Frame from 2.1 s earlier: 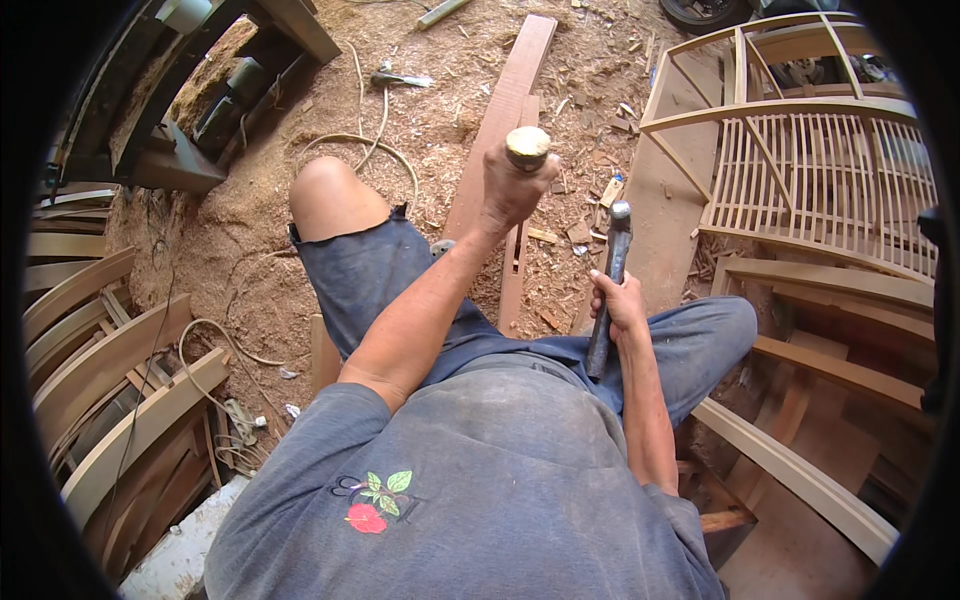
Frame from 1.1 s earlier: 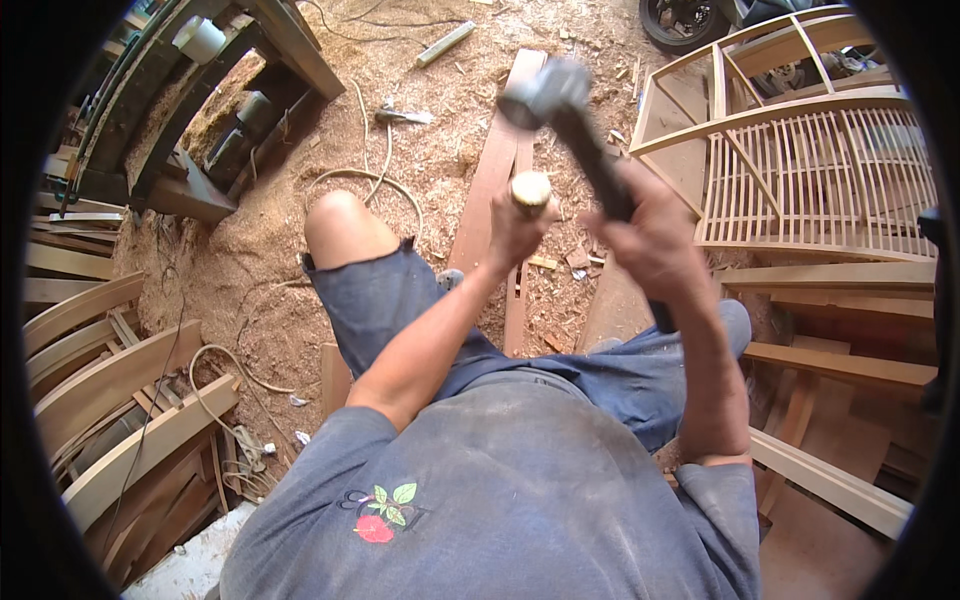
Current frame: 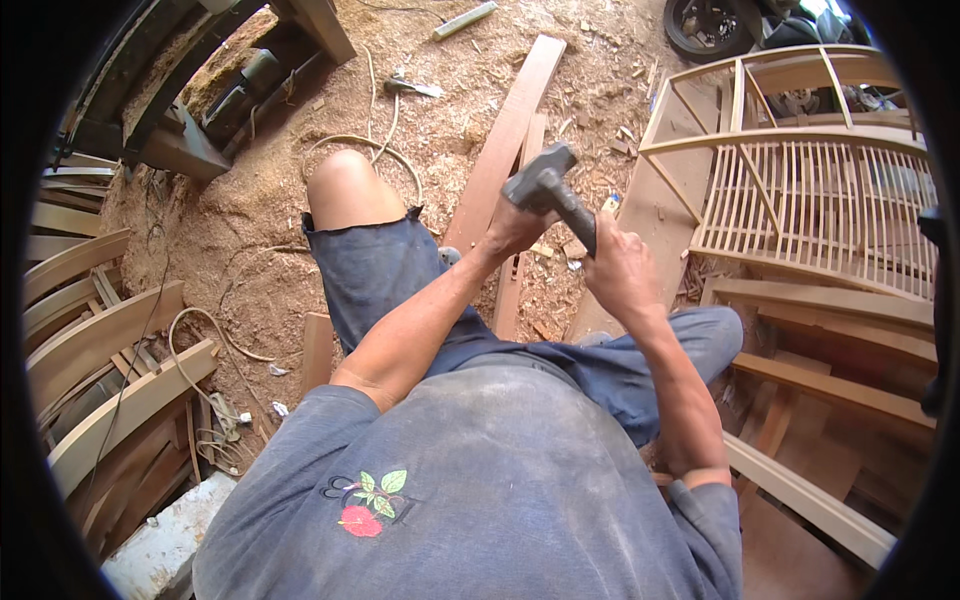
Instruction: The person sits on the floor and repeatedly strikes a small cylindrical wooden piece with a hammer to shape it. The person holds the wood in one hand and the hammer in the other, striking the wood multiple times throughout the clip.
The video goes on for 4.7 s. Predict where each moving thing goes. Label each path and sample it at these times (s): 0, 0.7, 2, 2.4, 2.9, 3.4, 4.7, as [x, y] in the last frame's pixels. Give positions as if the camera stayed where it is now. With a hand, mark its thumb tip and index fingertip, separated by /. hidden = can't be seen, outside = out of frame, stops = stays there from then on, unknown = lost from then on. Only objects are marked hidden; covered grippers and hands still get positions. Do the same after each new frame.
wooden-handled chisel: hidden [538, 216] [532, 187] [529, 176] [531, 173] [527, 161] [558, 182]
dark-handled steel hammer: [571, 211] [575, 212] [617, 286] [610, 287] [612, 286] [598, 283] [608, 257]
left hand: [574, 208]/[560, 198] [565, 222]/[555, 206] [573, 191]/[562, 194] [565, 157]/[549, 165] [561, 158]/[554, 160] [569, 158]/[553, 168] [589, 191]/[577, 180]
right hand: [595, 237]/[600, 232] [586, 243]/[593, 234] [596, 287]/[603, 291] [590, 285]/[598, 291] [590, 286]/[598, 291] [578, 289]/[586, 295] [584, 267]/[593, 270]

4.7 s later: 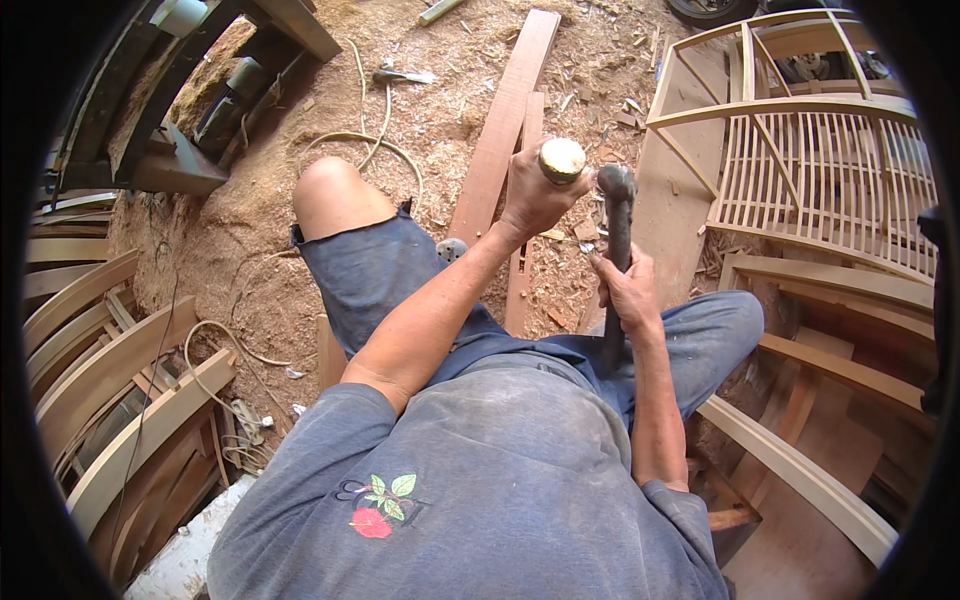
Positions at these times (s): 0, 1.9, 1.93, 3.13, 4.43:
wooden-handled chisel: [558, 168] [541, 181] [541, 181] [542, 202] [530, 155]
dark-handled steel hammer: [618, 244] [628, 193] [565, 226] [651, 209] [640, 272]
left hand: [593, 175]/[580, 164] [570, 195]/[556, 187] [570, 202]/[557, 189] [569, 213]/[557, 199] [561, 129]/[552, 134]
right hand: [593, 257]/[603, 259] [671, 148]/[688, 121] [631, 207]/[642, 170] [643, 216]/[649, 212] [617, 275]/[625, 278]

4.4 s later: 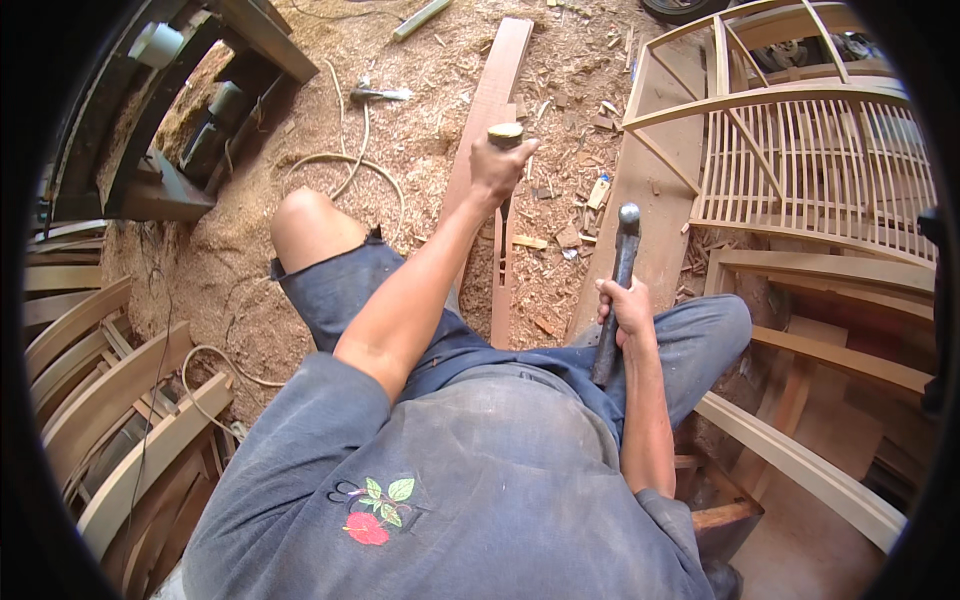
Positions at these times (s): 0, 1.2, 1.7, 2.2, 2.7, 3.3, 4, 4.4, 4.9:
wooden-handled chisel: [506, 168] [475, 186] [509, 266] [518, 303] [522, 295] [523, 285] [523, 258] [510, 306] [506, 206]
dark-handled steel hammer: [621, 277] [607, 274] [621, 258] [586, 274] [569, 281] [565, 263] [615, 283] [582, 250] [625, 269]
left hand: [535, 140]/[526, 145] [510, 177]/[500, 185] [544, 262]/[527, 243] [550, 293]/[535, 273] [554, 289]/[537, 266] [549, 282]/[535, 261] [547, 266]/[532, 246] [544, 286]/[530, 276] [537, 217]/[526, 221]
right hand: [599, 281]/[607, 284] [585, 282]/[595, 286] [595, 271]/[607, 274] [603, 303]/[610, 297] [587, 304]/[590, 293] [578, 298]/[584, 287] [588, 308]/[598, 296] [576, 289]/[587, 283] [600, 273]/[609, 277]

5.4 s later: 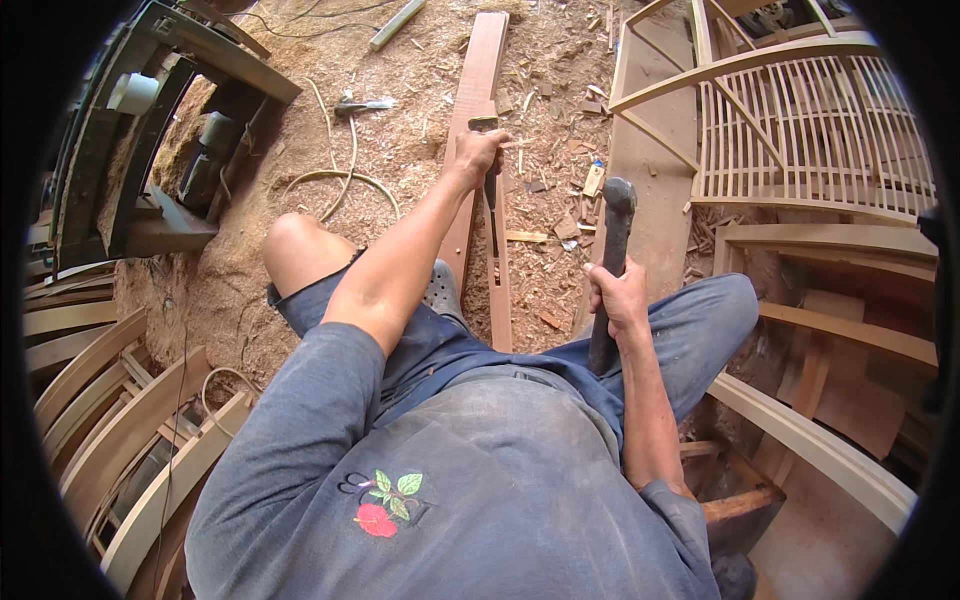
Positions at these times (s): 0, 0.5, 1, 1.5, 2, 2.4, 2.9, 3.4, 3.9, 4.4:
wooden-handled chisel: [487, 165] [478, 183] [449, 207] [487, 281] [478, 292] [486, 303] [484, 297] [490, 288] [499, 305] [499, 305]
dark-handled steel hammer: [614, 258] [612, 259] [602, 257] [607, 250] [549, 278] [537, 288] [543, 276] [637, 258] [634, 266] [632, 270]
narrow wooden rail with mortises: [498, 247] [498, 247] [498, 247] [498, 247] [498, 247] [498, 247] [498, 247] [498, 247] [498, 247] [515, 225]
left hand: [509, 138]/[500, 142] [515, 151]/[503, 160] [488, 185]/[480, 191] [535, 253]/[513, 239] [533, 275]/[517, 252] [537, 280]/[523, 246] [537, 272]/[521, 253] [530, 269]/[505, 249] [485, 262]/[468, 242] [512, 198]/[477, 184]
right hand: [587, 265]/[598, 268] [586, 266]/[597, 270] [578, 268]/[588, 273] [583, 269]/[594, 272] [569, 312]/[576, 299] [566, 308]/[573, 302] [565, 299]/[572, 291] [613, 253]/[621, 261] stops

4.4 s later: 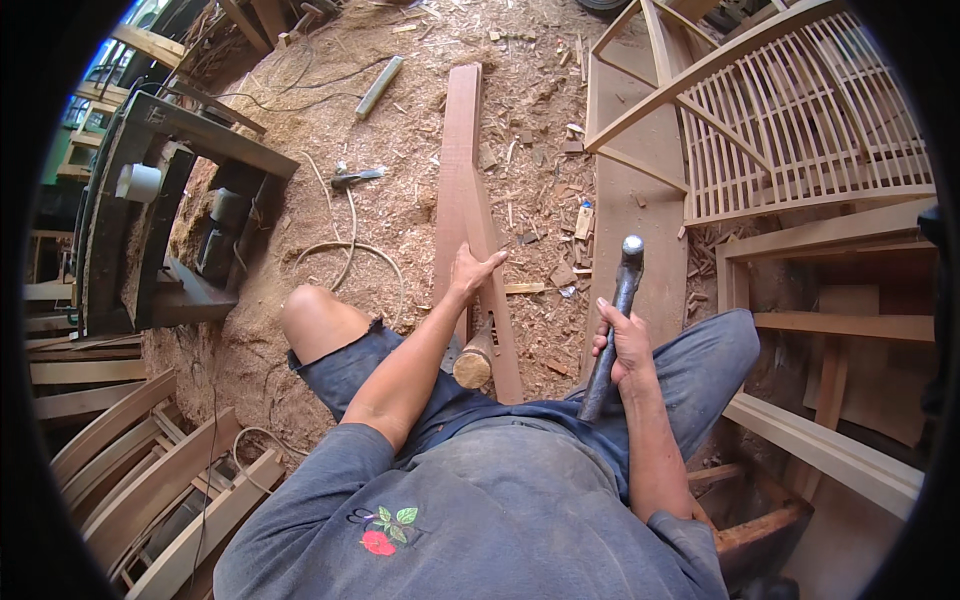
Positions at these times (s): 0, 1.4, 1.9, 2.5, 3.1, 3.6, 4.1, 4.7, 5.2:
wooden-handled chisel: [475, 360] [475, 360] [498, 385] [487, 370] [493, 346] [493, 340] [490, 333] [489, 305] [496, 236]
dark-handled steel hammer: [618, 315] [603, 318] [594, 317] [594, 314] [594, 315] [594, 313] [592, 318] stops
narrow wooden rail with mortises: [490, 292] [487, 294] [450, 351] stops
left hand: [502, 255]/[469, 245] [488, 302]/[494, 269] [529, 385]/[532, 353] [534, 367]/[519, 345] [536, 344]/[518, 327] [536, 331]/[522, 316] [539, 339]/[522, 327] [527, 288]/[514, 279] [516, 209]/[505, 214]
right hand: [602, 299]/[608, 313] [592, 293]/[598, 316] [585, 284]/[591, 302] [582, 290]/[588, 306] [584, 289]/[589, 304] [584, 289]/[591, 304] [580, 292]/[586, 307] [576, 297]/[582, 311] [577, 297]/[580, 313]

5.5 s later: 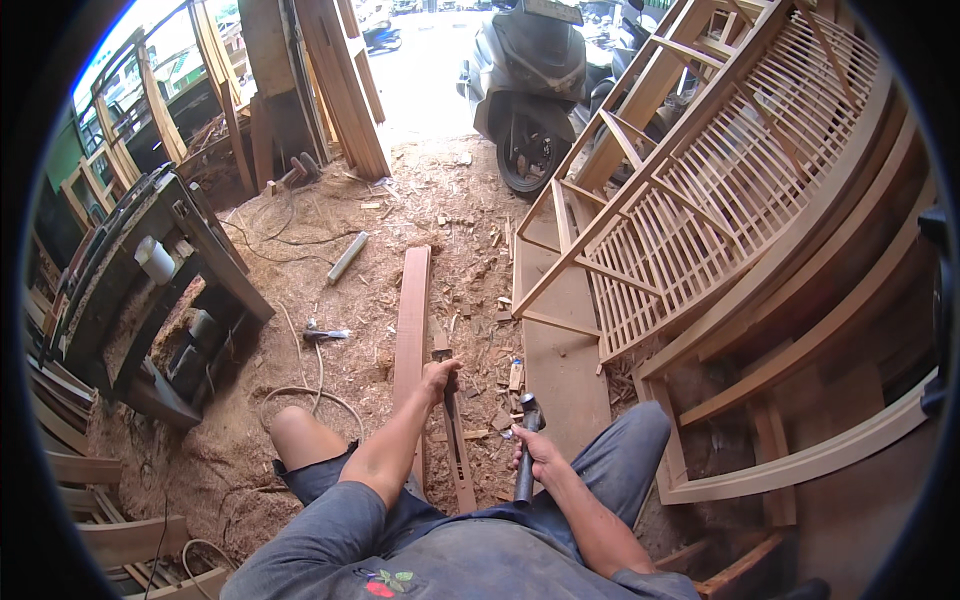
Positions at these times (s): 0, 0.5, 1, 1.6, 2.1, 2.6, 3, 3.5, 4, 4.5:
wooden-handled chisel: [447, 384] [458, 403] [406, 362] [421, 400] [427, 401] [432, 396] [419, 400] [425, 405] [455, 412] [460, 422]
dark-handled steel hammer: [528, 442] [525, 449] [528, 449] [525, 450] [524, 451] [525, 451] [525, 449] [524, 449] [521, 446] [512, 388]
left hand: [462, 362]/[453, 367] [484, 400]/[473, 398] [421, 358]/[410, 337] [443, 385]/[437, 390] [452, 389]/[438, 383] [455, 392]/[437, 376] [440, 389]/[433, 391] [443, 392]/[437, 395] [475, 406]/[458, 399] [483, 421]/[459, 411]
right hand: [512, 425]/[515, 435] [510, 431]/[515, 441] [515, 429]/[521, 443] [511, 430]/[517, 443] [509, 431]/[517, 444] [510, 429]/[517, 441] [510, 429]/[516, 440] [508, 428]/[515, 440] [506, 431]/[514, 444] [498, 426]/[510, 415]

